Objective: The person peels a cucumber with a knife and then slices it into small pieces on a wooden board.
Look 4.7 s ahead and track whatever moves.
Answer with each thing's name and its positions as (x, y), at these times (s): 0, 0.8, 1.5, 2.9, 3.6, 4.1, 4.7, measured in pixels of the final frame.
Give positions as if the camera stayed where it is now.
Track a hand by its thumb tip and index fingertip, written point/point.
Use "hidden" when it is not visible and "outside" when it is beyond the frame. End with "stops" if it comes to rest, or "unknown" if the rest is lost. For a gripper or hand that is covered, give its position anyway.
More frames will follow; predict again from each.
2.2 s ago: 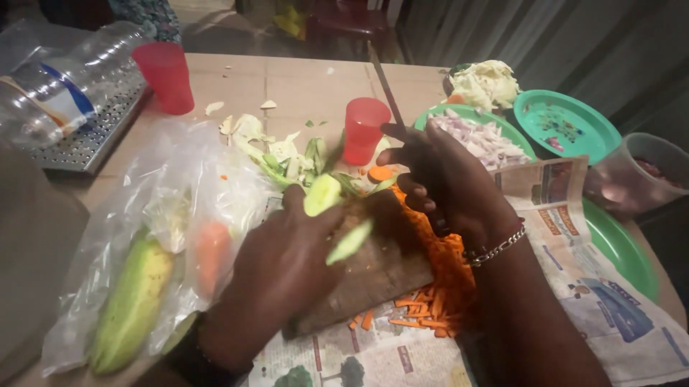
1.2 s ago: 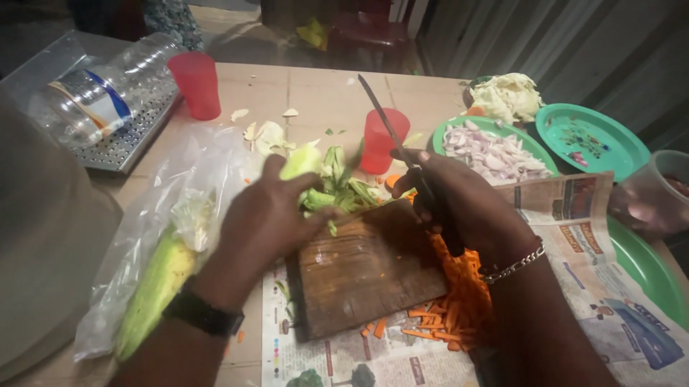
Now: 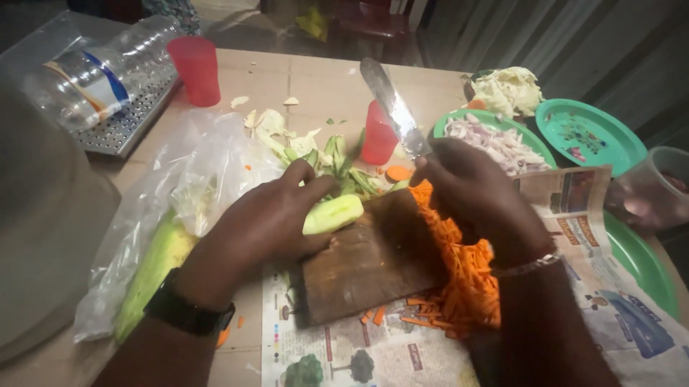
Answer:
kitchen knife: (410, 135) (407, 205) (388, 235) (381, 239) (423, 255) (387, 251) (410, 248)
left hand: (332, 246)/(336, 189) (332, 241)/(332, 192) (323, 241)/(318, 208) (323, 240)/(325, 204) (324, 245)/(330, 202) (327, 247)/(323, 216) (328, 245)/(317, 214)
right hand: (422, 162)/(420, 168) (415, 248)/(425, 225) (406, 274)/(411, 263) (403, 276)/(397, 261) (455, 309)/(453, 287) (402, 286)/(405, 279) (435, 298)/(431, 279)

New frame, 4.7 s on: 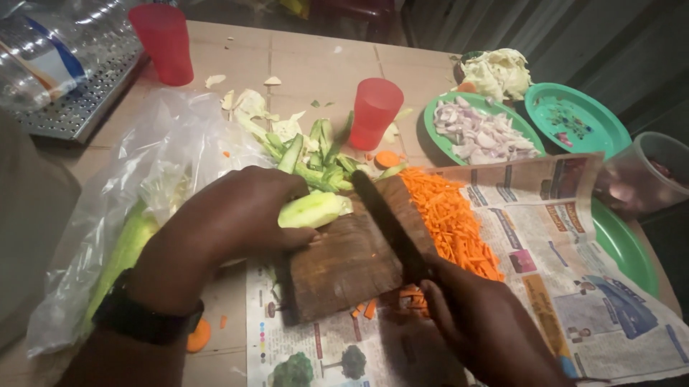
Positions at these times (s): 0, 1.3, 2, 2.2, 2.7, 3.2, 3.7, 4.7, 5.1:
kitchen knife: (401, 241) (387, 241) (368, 229) (352, 216) (391, 259) (398, 244) (389, 243) (406, 261) (386, 242)
left hand: (315, 240)/(302, 206) (311, 241)/(309, 202) (316, 244)/(301, 217) (317, 244)/(300, 218) (309, 243)/(302, 215) (316, 246)/(303, 219) (312, 245)/(305, 215) (313, 244)/(318, 204) (313, 246)/(315, 203)
right hand: (427, 293)/(422, 273) (422, 298)/(418, 268) (393, 272)/(392, 264) (372, 252)/(366, 242) (433, 308)/(420, 283) (435, 301)/(428, 274) (425, 301)/(424, 266) (446, 318)/(440, 283) (414, 297)/(414, 272)

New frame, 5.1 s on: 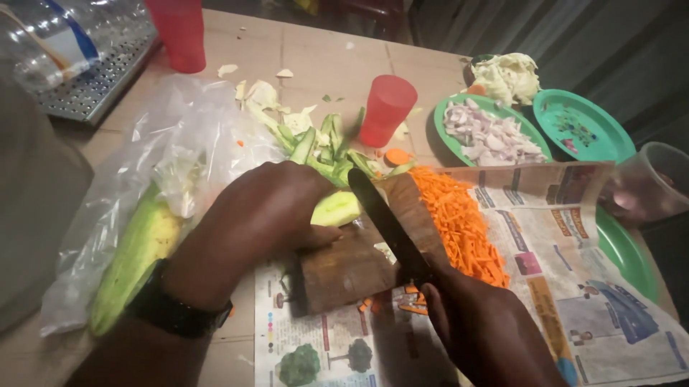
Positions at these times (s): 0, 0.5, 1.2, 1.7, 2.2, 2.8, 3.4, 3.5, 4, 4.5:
kitchen knife: (397, 238) (372, 219) (430, 246) (394, 235) (383, 227) (360, 215) (414, 252) (417, 241) (398, 240) (372, 220)
left hand: (329, 238)/(332, 195) (327, 236)/(333, 194) (328, 238)/(330, 197) (329, 238)/(331, 196) (330, 239)/(324, 206) (329, 239)/(330, 201) (331, 239)/(326, 200) (329, 242)/(325, 202) (331, 240)/(327, 199) (325, 242)/(333, 201)
right hand: (424, 293)/(424, 269) (394, 264)/(385, 240) (463, 299)/(452, 271) (426, 292)/(418, 258) (405, 277)/(405, 257) (378, 257)/(372, 236) (449, 307)/(445, 277) (448, 301)/(442, 265) (430, 295)/(419, 265) (394, 264)/(390, 257)

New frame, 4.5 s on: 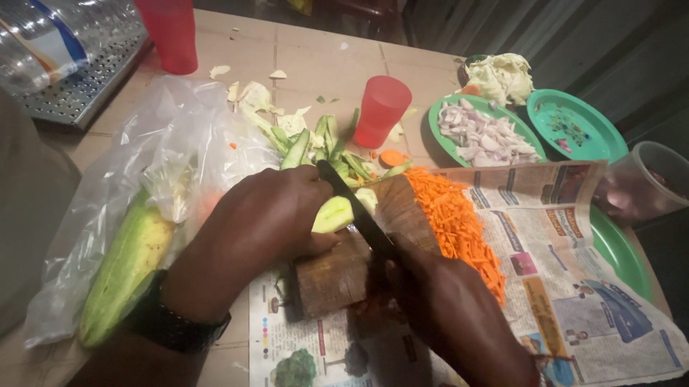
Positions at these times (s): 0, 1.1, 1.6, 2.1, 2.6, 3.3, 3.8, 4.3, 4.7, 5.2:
kitchen knife: (367, 226) (401, 247) (396, 245) (393, 243) (364, 232) (386, 238) (370, 225) (362, 230) (395, 252) (387, 240)
right hand: (390, 270)/(386, 263) (426, 302)/(425, 262) (428, 305)/(422, 273) (422, 300)/(412, 271) (375, 271)/(373, 269) (413, 292)/(408, 262) (392, 274)/(393, 247) (386, 278)/(381, 251) (430, 302)/(423, 266) (420, 299)/(414, 262)

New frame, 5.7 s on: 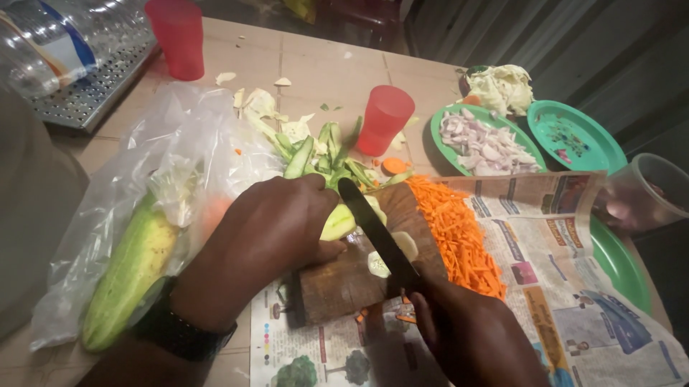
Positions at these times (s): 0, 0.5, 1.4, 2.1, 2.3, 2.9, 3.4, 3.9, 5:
kitchen knife: (386, 246) (365, 238) (395, 256) (391, 255) (389, 254) (366, 238) (380, 262) (386, 250) (369, 247)
left hand: (335, 254)/(327, 215) (334, 255)/(332, 212) (337, 252)/(330, 211) (337, 253)/(332, 211) (336, 255)/(329, 213) (335, 257)/(330, 215) (334, 253)/(328, 216) (337, 254)/(328, 216) (337, 248)/(347, 203)
right hand: (416, 304)/(410, 270) (387, 280)/(379, 270) (420, 314)/(417, 277) (424, 317)/(417, 289) (421, 316)/(416, 287) (388, 288)/(385, 251) (407, 315)/(402, 285) (410, 307)/(406, 271) (389, 285)/(387, 296)

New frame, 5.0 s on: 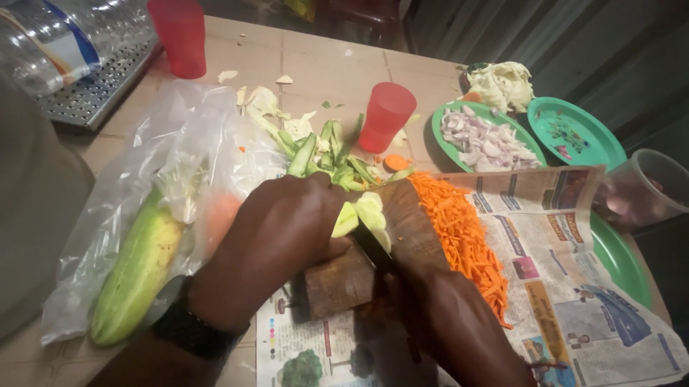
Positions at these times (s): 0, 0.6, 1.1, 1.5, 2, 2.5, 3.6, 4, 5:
kitchen knife: (370, 245) (398, 243) (391, 245) (390, 246) (366, 232) (382, 260) (393, 248) (385, 244) (402, 251)
left hand: (339, 246)/(348, 201) (344, 248)/(335, 210) (343, 247)/(328, 217) (345, 249)/(332, 216) (346, 249)/(325, 221) (346, 245)/(336, 210) (345, 247)/(327, 217) (345, 249)/(322, 219) (324, 244)/(327, 208)
right hand: (390, 283)/(389, 293) (421, 296)/(419, 267) (415, 300)/(415, 270) (413, 299)/(413, 266) (389, 273)/(384, 265) (405, 304)/(398, 296) (424, 307)/(420, 282) (412, 299)/(408, 277) (431, 308)/(424, 279)

